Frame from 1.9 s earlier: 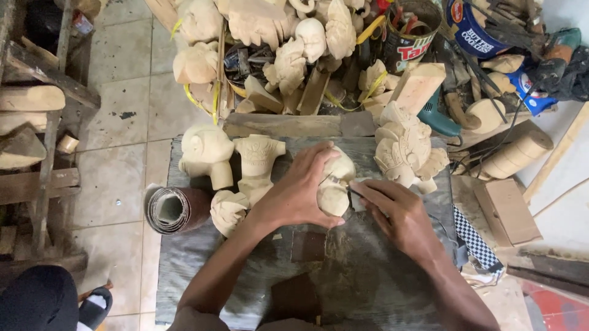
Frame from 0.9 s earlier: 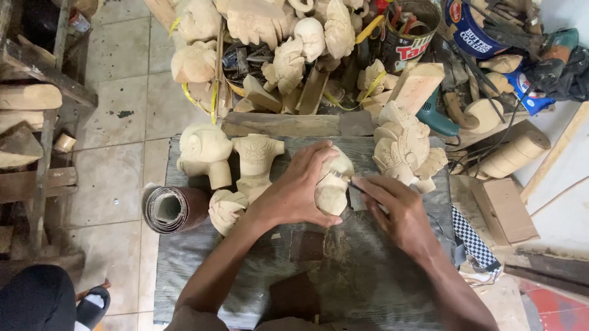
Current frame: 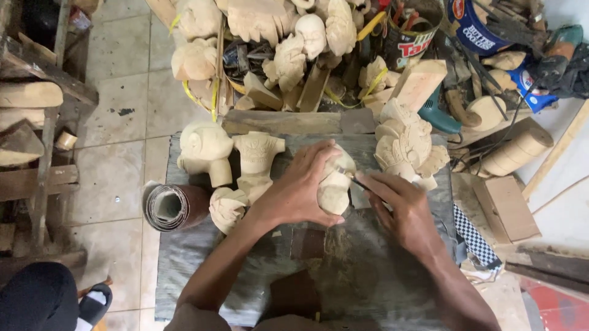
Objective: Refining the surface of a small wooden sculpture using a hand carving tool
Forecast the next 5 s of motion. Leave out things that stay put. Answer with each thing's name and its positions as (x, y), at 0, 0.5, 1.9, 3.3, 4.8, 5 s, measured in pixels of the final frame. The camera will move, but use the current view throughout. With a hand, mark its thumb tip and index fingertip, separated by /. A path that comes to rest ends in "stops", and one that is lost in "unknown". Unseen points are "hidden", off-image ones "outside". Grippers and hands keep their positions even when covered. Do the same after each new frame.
rounded pale wooden sculpture with a crack: (337, 181) (336, 180) (326, 170) (339, 174) (337, 171) (336, 171)
black-handled rotary carving tool: (362, 186) (350, 191) (371, 183) (368, 190) (363, 191) (362, 191)
left hand: (341, 225)/(339, 153) (339, 225)/(339, 153) (328, 211)/(327, 144) (340, 215)/(337, 148) (337, 211)/(334, 146) (336, 210)/(334, 144)
right hand: (369, 196)/(363, 182) (360, 200)/(350, 188) (374, 192)/(369, 177) (370, 198)/(362, 181) stops

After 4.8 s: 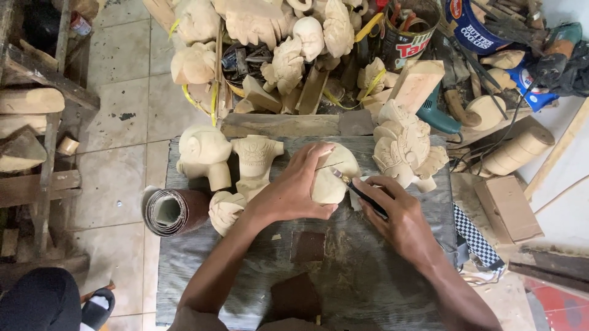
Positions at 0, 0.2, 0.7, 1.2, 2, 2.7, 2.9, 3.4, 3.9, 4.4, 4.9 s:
black-handled rotary carving tool: (361, 193) (360, 193) (362, 193) (362, 193) (364, 196) (364, 197) (366, 199) (365, 201) (363, 202) (363, 207) (363, 210)
left hand: (335, 214)/(332, 148) (334, 212)/(331, 147) (333, 212)/(329, 146) (330, 208)/(325, 144) (326, 200)/(319, 137) (336, 222)/(339, 154) (336, 223)/(341, 155) (337, 224)/(341, 154) (336, 225)/(341, 155) stops
right hand: (363, 200)/(357, 185) (363, 201)/(356, 184) (365, 201)/(359, 185) (365, 200)/(359, 185) (366, 202)/(357, 185) (366, 205)/(358, 186) (366, 206)/(358, 186) (365, 209)/(356, 192) (365, 210)/(355, 192) (368, 214)/(354, 193) (364, 223)/(356, 198)

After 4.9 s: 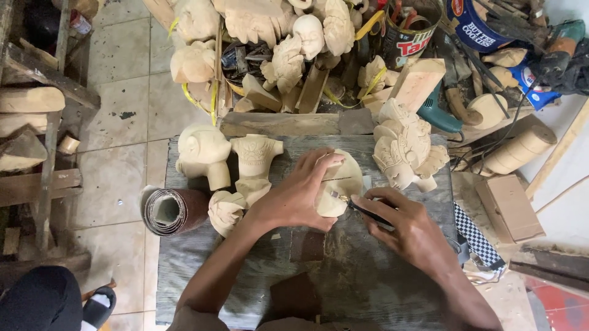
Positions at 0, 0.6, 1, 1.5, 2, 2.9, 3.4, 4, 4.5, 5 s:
rounded pale wooden sculpture with a crack: (339, 183) (335, 182) (332, 178) (328, 177) (326, 177) (326, 178) (325, 179) stops
black-handled rotary carving tool: (363, 210) (360, 200) (405, 167) (359, 168) (353, 173) (348, 172) (349, 177) (349, 186) (346, 173) (344, 175)
left hand: (334, 229)/(341, 159) (331, 227)/(338, 155) (329, 222)/(330, 152) (323, 216)/(330, 147) (323, 218)/(328, 149) (322, 220)/(328, 150) (321, 220)/(328, 150) (319, 213)/(329, 150) (318, 218)/(325, 147) (319, 216)/(326, 145)
right hand: (364, 223)/(356, 198) (364, 210)/(353, 191) (402, 174)/(403, 149) (363, 182)/(346, 162) (356, 179)/(345, 181) (352, 177)/(338, 178) (354, 180)/(342, 183) (352, 198)/(339, 186) (351, 179)/(336, 175) (350, 185)/(332, 171)

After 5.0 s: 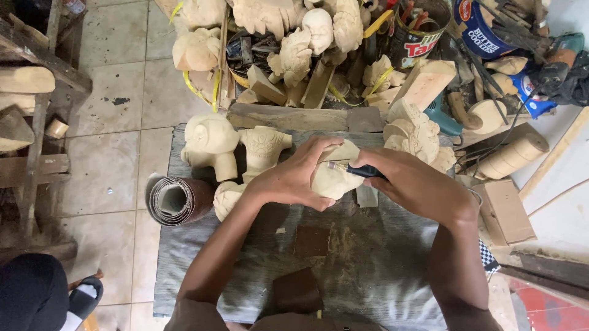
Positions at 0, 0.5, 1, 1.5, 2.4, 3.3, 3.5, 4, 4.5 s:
black-handled rotary carving tool: (359, 170) (363, 170) (359, 172) (356, 167) (353, 168) (356, 174) (356, 174) (356, 187) (356, 170)
right hand: (365, 181)/(346, 166) (365, 179)/(350, 169) (365, 180)/(345, 163) (359, 170)/(348, 167) (359, 174)/(349, 171) (362, 179)/(345, 174) (362, 181)/(344, 173) (362, 192)/(343, 185) (362, 177)/(343, 167)

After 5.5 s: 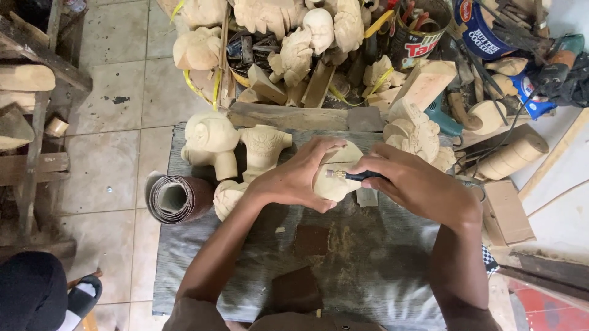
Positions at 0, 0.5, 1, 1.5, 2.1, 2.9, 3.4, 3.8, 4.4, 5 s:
rounded pale wooden sculpture with a crack: (337, 171) (337, 171) (336, 172) (336, 171) (338, 172) (338, 172) (340, 173) (345, 171) (345, 163) (347, 161)
black-handled rotary carving tool: (357, 176) (355, 182) (352, 168) (354, 174) (357, 180) (354, 170) (355, 180) (381, 159) (370, 160) (371, 155)
left hand: (333, 211)/(344, 141) (334, 212)/(344, 140) (335, 210)/(344, 141) (333, 212)/(342, 142) (335, 213)/(344, 142) (335, 212)/(344, 141) (334, 215)/(345, 143) (341, 211)/(346, 143) (348, 187)/(332, 139) (343, 163)/(334, 133)
right hand: (361, 179)/(343, 175) (360, 186)/(343, 183) (358, 174)/(347, 172) (359, 178)/(347, 174) (362, 184)/(344, 181) (359, 179)/(352, 175) (361, 184)/(343, 180) (384, 170)/(370, 154) (372, 169)/(364, 162) (374, 166)/(366, 156)

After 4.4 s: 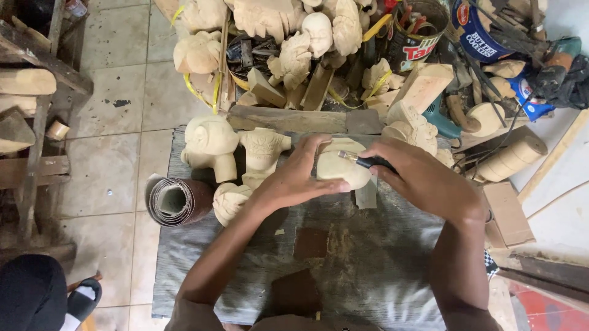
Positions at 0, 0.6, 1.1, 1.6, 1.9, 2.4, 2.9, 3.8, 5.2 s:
rounded pale wooden sculpture with a crack: (343, 165) (345, 163) (347, 164) (336, 167) (330, 164) (333, 160) (333, 160) (333, 165) (329, 163)
black-handled rotary carving tool: (368, 162) (368, 157) (366, 154) (374, 150) (358, 153) (353, 139) (355, 152) (352, 153) (359, 152)
left hand: (346, 189)/(331, 141) (341, 165)/(332, 135) (359, 177)/(327, 136) (339, 185)/(322, 139) (338, 176)/(320, 133) (339, 167)/(326, 125) (340, 161)/(327, 121) (344, 169)/(336, 127) (337, 170)/(330, 126)
right hand: (370, 172)/(362, 165) (372, 168)/(364, 158) (368, 160)/(364, 157) (377, 162)/(365, 146) (361, 165)/(352, 152) (359, 143)/(351, 139) (361, 159)/(358, 159) (356, 158)/(348, 160) (363, 159)/(359, 156)

